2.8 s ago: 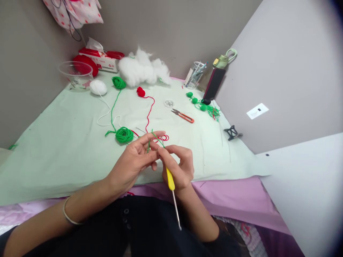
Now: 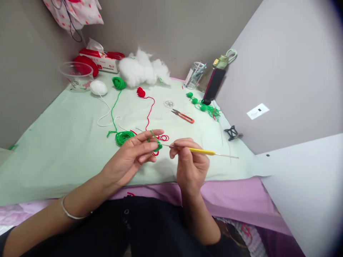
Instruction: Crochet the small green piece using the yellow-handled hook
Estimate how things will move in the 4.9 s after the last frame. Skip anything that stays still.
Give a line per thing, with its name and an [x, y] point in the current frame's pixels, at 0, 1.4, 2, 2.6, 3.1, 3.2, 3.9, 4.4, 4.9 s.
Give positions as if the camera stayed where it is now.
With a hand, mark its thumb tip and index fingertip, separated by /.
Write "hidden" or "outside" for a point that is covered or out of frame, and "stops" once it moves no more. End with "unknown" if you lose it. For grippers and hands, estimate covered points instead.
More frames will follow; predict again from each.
yellow-handled crochet hook: [199, 151] [192, 154] [198, 146] [198, 149] [193, 150] [195, 145] [202, 145] [198, 171] [205, 162]
left hand: [163, 144]/[165, 134] [166, 147]/[168, 133] [168, 151]/[170, 133] [166, 144]/[164, 127] [167, 147]/[168, 131] [167, 148]/[169, 133] [164, 148]/[166, 134] [163, 148]/[163, 129] [164, 149]/[166, 134]
right hand: [179, 148]/[171, 144] [176, 147]/[168, 145] [184, 144]/[176, 144] [177, 147]/[169, 142] [177, 144]/[170, 142] [180, 142]/[173, 142] [188, 145]/[178, 146] [178, 159]/[168, 154] [183, 155]/[175, 152]

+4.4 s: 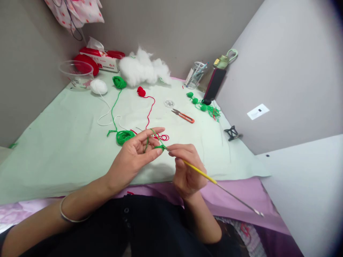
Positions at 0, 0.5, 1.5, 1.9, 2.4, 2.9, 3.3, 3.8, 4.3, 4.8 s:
yellow-handled crochet hook: [198, 171] [206, 161] [196, 152] [202, 156] [196, 143] [204, 156] [202, 150] [185, 174] [169, 177] [191, 150]
left hand: [164, 148]/[164, 129] [165, 148]/[167, 133] [167, 148]/[169, 132] [165, 144]/[167, 136] [164, 147]/[170, 137] [162, 147]/[166, 135] [161, 148]/[165, 135] [164, 145]/[167, 133] [164, 144]/[165, 132] [163, 144]/[164, 129]
right hand: [178, 158]/[169, 153] [184, 155]/[175, 152] [180, 146]/[170, 143] [179, 150]/[173, 145] [185, 141]/[177, 142] [184, 151]/[174, 147] [185, 148]/[175, 146] [170, 156]/[163, 150] [162, 155]/[157, 148] [172, 146]/[165, 143]

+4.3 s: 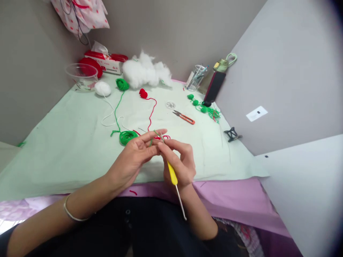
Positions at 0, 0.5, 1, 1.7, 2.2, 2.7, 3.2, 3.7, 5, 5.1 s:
yellow-handled crochet hook: [172, 173] [193, 149] [194, 140] [199, 149] [202, 150] [196, 155] [193, 140] [193, 159] [192, 149] [194, 147]
small green crochet piece: [163, 150] [162, 148] [161, 151] [160, 148] [160, 145] [161, 146] [162, 148] [157, 145] [164, 148] [165, 147]
right hand: [165, 153]/[161, 146] [174, 145]/[168, 142] [184, 140]/[175, 142] [183, 145]/[173, 144] [183, 146]/[173, 143] [175, 148]/[170, 142] [183, 138]/[174, 139] [174, 153]/[165, 146] [177, 144]/[170, 142] [177, 144]/[171, 141]

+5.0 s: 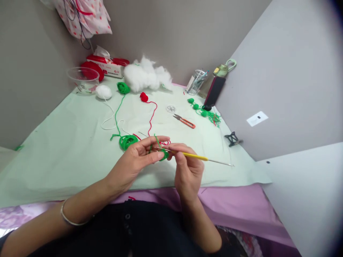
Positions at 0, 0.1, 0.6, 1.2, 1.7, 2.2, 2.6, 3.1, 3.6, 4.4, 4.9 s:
yellow-handled crochet hook: [193, 156] [196, 154] [197, 146] [197, 147] [201, 158] [195, 158] [193, 168] [198, 149] [176, 183] [204, 157] [200, 150]
right hand: [178, 150]/[171, 148] [178, 150]/[171, 147] [189, 144]/[182, 146] [189, 144]/[180, 147] [183, 155]/[173, 152] [183, 152]/[173, 150] [176, 158]/[172, 151] [188, 147]/[178, 148] [168, 162]/[164, 155] [185, 153]/[178, 148] [189, 149]/[180, 149]

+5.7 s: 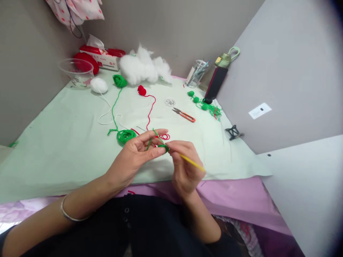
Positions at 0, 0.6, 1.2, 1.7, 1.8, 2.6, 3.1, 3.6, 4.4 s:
yellow-handled crochet hook: [191, 161] [198, 145] [181, 175] [176, 172] [185, 166] [204, 154] [182, 177] [174, 174] [199, 145]
small green crochet piece: [163, 148] [165, 149] [163, 154] [162, 150] [162, 149] [160, 149] [163, 155] [161, 153] [159, 151]
left hand: [169, 148]/[169, 132] [167, 148]/[170, 136] [167, 146]/[169, 133] [168, 145]/[168, 131] [165, 143]/[168, 134] [164, 149]/[167, 134] [166, 146]/[168, 133] [168, 145]/[169, 133] [163, 147]/[171, 135]
right hand: [170, 151]/[164, 144] [183, 143]/[175, 141] [171, 155]/[166, 147] [168, 153]/[163, 146] [172, 152]/[167, 146] [187, 150]/[177, 146] [171, 157]/[165, 149] [168, 154]/[164, 146] [187, 142]/[178, 142]

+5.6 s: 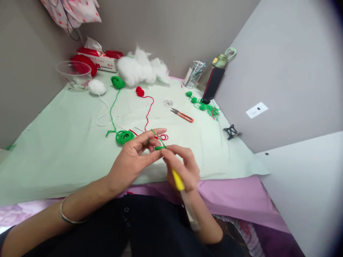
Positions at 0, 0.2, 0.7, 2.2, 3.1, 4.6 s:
yellow-handled crochet hook: [177, 179] [202, 161] [188, 162] [204, 156] [196, 145] [193, 142]
small green crochet piece: [160, 148] [160, 146] [160, 146] [158, 147] [164, 150] [169, 148]
right hand: [169, 158]/[162, 151] [181, 154]/[174, 148] [171, 152]/[165, 146] [184, 151]/[175, 146] [183, 142]/[174, 142] [185, 140]/[178, 140]

